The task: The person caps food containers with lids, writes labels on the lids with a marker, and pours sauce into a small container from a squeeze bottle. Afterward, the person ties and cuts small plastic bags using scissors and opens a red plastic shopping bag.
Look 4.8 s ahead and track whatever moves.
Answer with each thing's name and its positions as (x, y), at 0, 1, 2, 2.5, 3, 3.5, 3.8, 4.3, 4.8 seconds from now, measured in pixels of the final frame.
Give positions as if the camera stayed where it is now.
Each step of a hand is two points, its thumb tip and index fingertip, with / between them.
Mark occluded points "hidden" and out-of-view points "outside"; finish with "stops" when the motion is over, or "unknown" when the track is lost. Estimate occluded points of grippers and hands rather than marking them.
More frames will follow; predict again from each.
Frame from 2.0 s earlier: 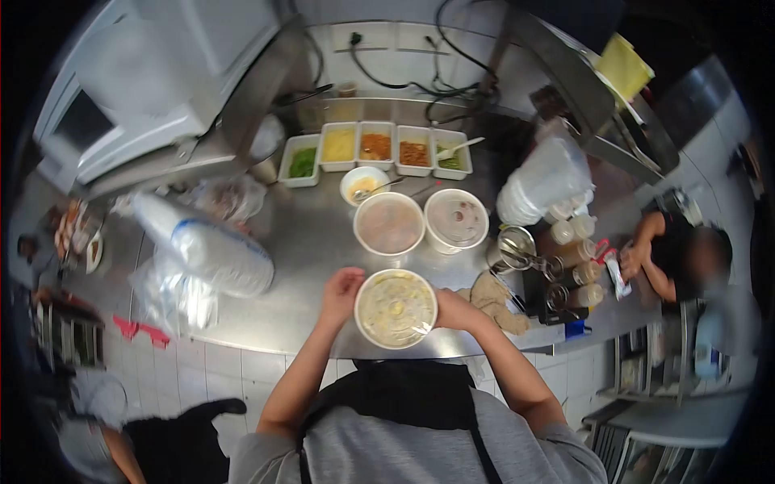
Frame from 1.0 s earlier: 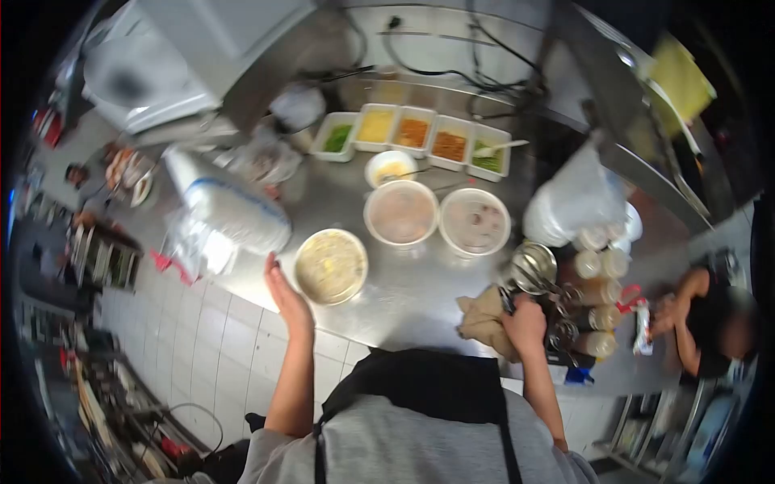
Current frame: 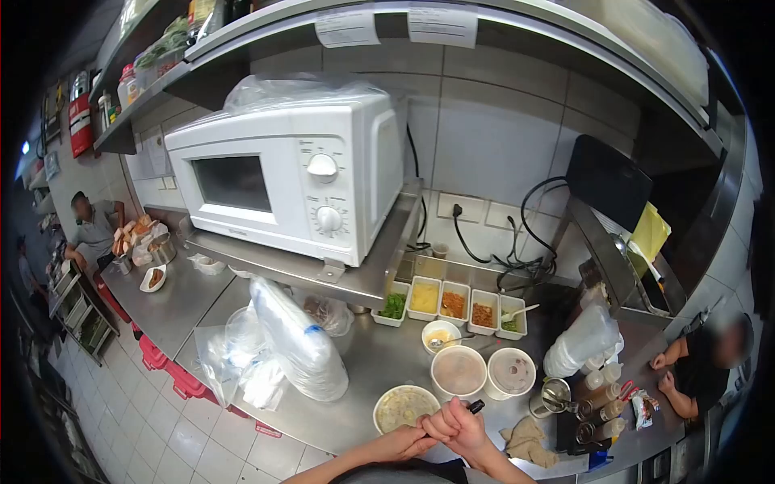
lidded paper tub of yellowish food: (406, 409) (402, 416) (406, 418) (408, 418) (406, 417) (405, 417) (406, 416) (406, 417) (394, 384)
black marker pen: (467, 411) (415, 387) (420, 403) (423, 405) (419, 414) (422, 411) (423, 408) (439, 397) (468, 416)
black marker cap: (451, 433) (358, 416) (367, 425) (366, 424) (365, 424) (364, 424) (364, 424) (365, 425) (354, 397)
left hand: (434, 445)/(431, 444) (379, 419)/(366, 418) (389, 431)/(373, 429) (389, 432)/(371, 426) (388, 430)/(373, 427) (388, 430)/(371, 427) (388, 430)/(372, 427) (386, 427)/(375, 426) (373, 394)/(365, 397)
right hand: (456, 399)/(461, 428) (410, 386)/(406, 387) (402, 408)/(400, 400) (401, 405)/(402, 401) (396, 415)/(405, 422) (399, 412)/(409, 419) (400, 411)/(410, 418) (420, 396)/(422, 402) (457, 407)/(455, 405)

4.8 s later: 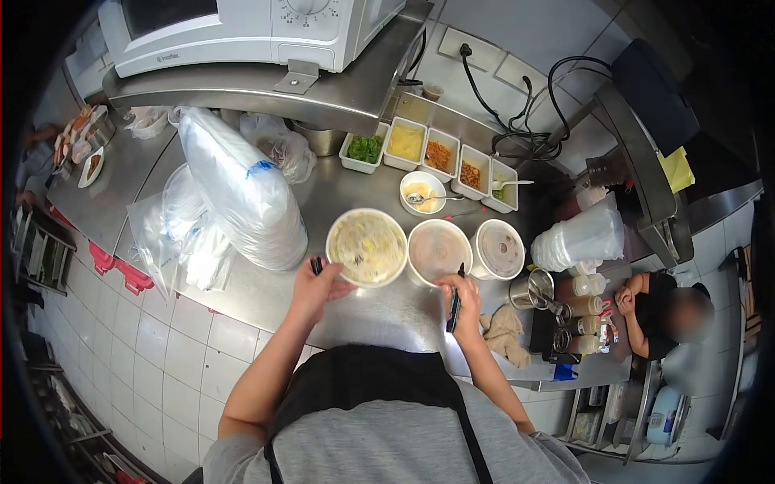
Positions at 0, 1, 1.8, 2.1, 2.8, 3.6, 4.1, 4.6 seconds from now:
lidded paper tub of yellowish food: (367, 248) (356, 214) stops
lidded paper tub of pinkish-orange food: (438, 252) (410, 295) (410, 294) (412, 295) (431, 238) stops
lidded paper tub of food with dark red bits: (499, 249) (499, 249) (499, 249) (499, 249) (481, 286) (387, 306) (386, 302) (390, 299)
black marker pen: (457, 299) (434, 289) (437, 284) (479, 265) (475, 319) (449, 299) (412, 289) (402, 294)
black marker cap: (316, 266) (365, 296) (365, 297) (365, 298) (387, 281) (328, 286) (338, 305) (341, 302)
left hand: (341, 262)/(330, 266) (391, 307)/(374, 302) (393, 306)/(373, 302) (390, 307)/(373, 301) (405, 283)/(398, 285) (355, 286)/(335, 289) (361, 314)/(354, 313) (364, 310)/(350, 312)
right hand: (444, 286)/(442, 283) (410, 290)/(420, 296) (418, 281)/(427, 291) (463, 256)/(460, 253) (467, 316)/(470, 309) (434, 292)/(428, 275) (390, 288)/(382, 280) (384, 298)/(383, 285)

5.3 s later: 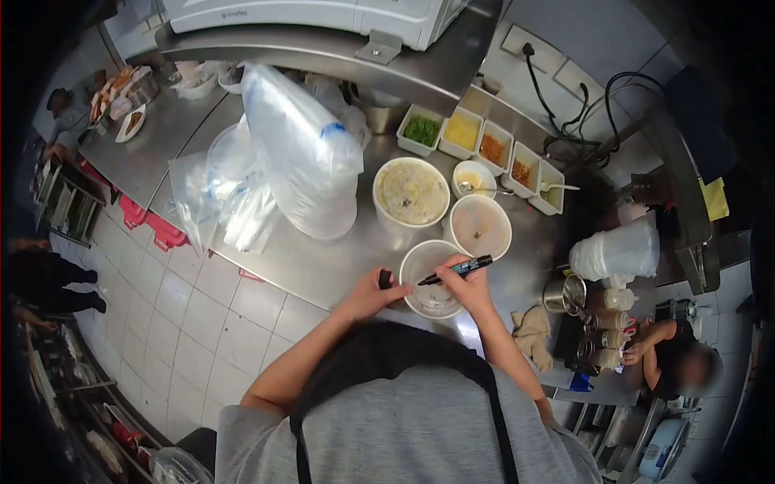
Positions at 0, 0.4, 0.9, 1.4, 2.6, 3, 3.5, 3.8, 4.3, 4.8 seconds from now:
black marker pen: (458, 270) (454, 274) (459, 269) (464, 266) (472, 265) (478, 263) (478, 262) (481, 259) (460, 275) (428, 293)
black marker cap: (385, 278) (385, 278) (385, 279) (385, 279) (385, 279) (386, 279) (386, 279) (386, 279) (395, 279) (384, 313)
left hand: (411, 287)/(395, 285) (411, 287)/(393, 284) (411, 287)/(390, 285) (411, 288)/(393, 284) (411, 287)/(390, 285) (412, 289)/(392, 285) (412, 288)/(392, 285) (412, 288)/(394, 285) (421, 309)/(404, 286) (398, 342)/(386, 308)
right hand: (437, 270)/(439, 271) (432, 272)/(437, 279) (444, 263)/(447, 274) (447, 262)/(451, 271) (456, 259)/(460, 271) (464, 256)/(465, 268) (466, 254)/(467, 267) (468, 252)/(470, 264) (481, 264)/(449, 264) (399, 304)/(387, 300)

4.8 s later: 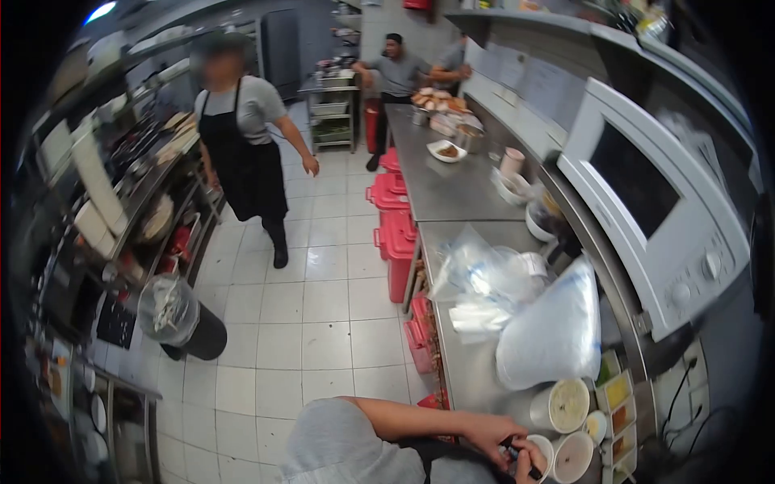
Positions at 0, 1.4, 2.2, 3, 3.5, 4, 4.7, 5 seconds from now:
lidded paper tub of food with dark red bits: (538, 455) (518, 463) (592, 454) (594, 450) stops
left hand: (500, 469)/(514, 447) (517, 435)/(517, 428) (584, 428)/(586, 424) unknown

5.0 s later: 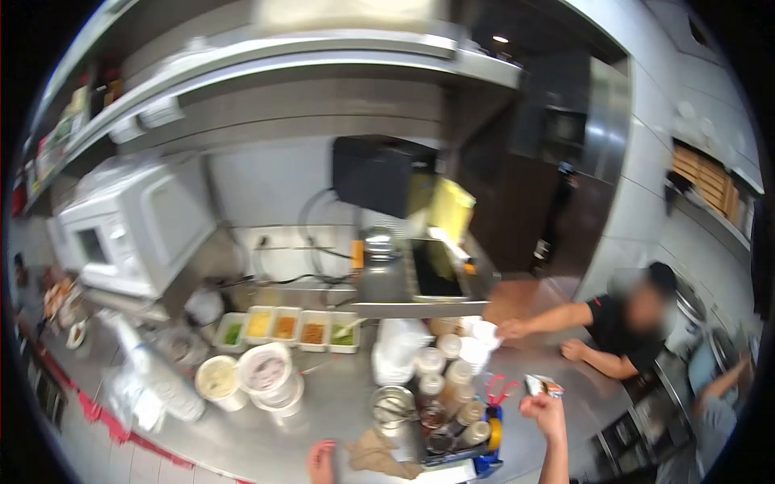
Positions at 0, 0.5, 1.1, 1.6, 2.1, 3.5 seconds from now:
left hand: (329, 451)/(334, 445) outside outside outside outside outside
right hand: (521, 410)/(520, 408) outside outside unknown

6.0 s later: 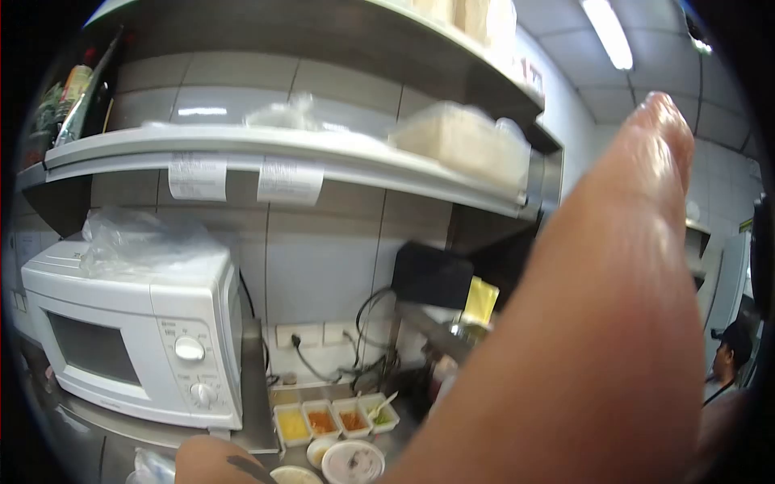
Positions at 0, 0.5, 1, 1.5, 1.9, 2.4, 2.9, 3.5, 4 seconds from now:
lidded paper tub of yellowish food: (294, 477) (294, 477) (294, 477) (294, 477) (294, 477) (294, 477) outside outside outside
lidded paper tub of food with dark red bits: (354, 463) (354, 463) (354, 463) (354, 463) (354, 463) (369, 469) (364, 467) (381, 475) (381, 475)

